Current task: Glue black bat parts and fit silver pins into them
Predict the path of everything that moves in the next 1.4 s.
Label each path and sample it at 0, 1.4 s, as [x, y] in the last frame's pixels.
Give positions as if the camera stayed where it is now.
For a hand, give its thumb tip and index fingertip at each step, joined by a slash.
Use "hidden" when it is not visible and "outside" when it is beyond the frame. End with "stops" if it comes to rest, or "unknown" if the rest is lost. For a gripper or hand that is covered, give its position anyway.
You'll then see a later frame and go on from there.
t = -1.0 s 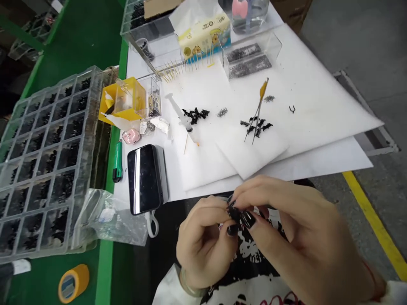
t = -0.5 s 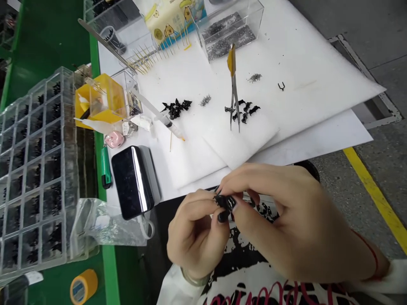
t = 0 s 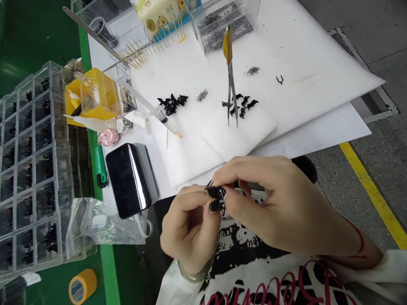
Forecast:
left hand: [215, 199]/[214, 199] [237, 183]/[251, 181]
right hand: [225, 188]/[212, 196] [280, 152]/[276, 153]

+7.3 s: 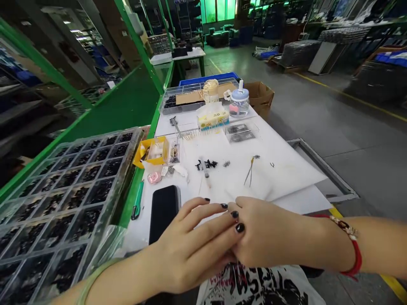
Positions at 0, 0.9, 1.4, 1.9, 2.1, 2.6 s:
right hand: [226, 236]/[244, 249] [286, 285]/outside [257, 295]/[281, 297] [271, 261]/[292, 274] [267, 250]/[284, 263] [256, 245]/[264, 251]

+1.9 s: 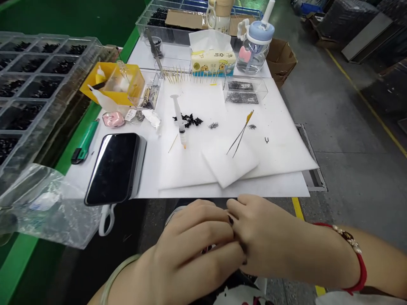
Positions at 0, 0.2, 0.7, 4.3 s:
left hand: [230, 251]/[242, 256] [225, 226]/[243, 223] [215, 199]/[228, 207] [194, 192]/[203, 178]
right hand: [229, 235]/[248, 254] [229, 224]/[243, 243] [219, 217]/[226, 225] [230, 93]/[226, 90]

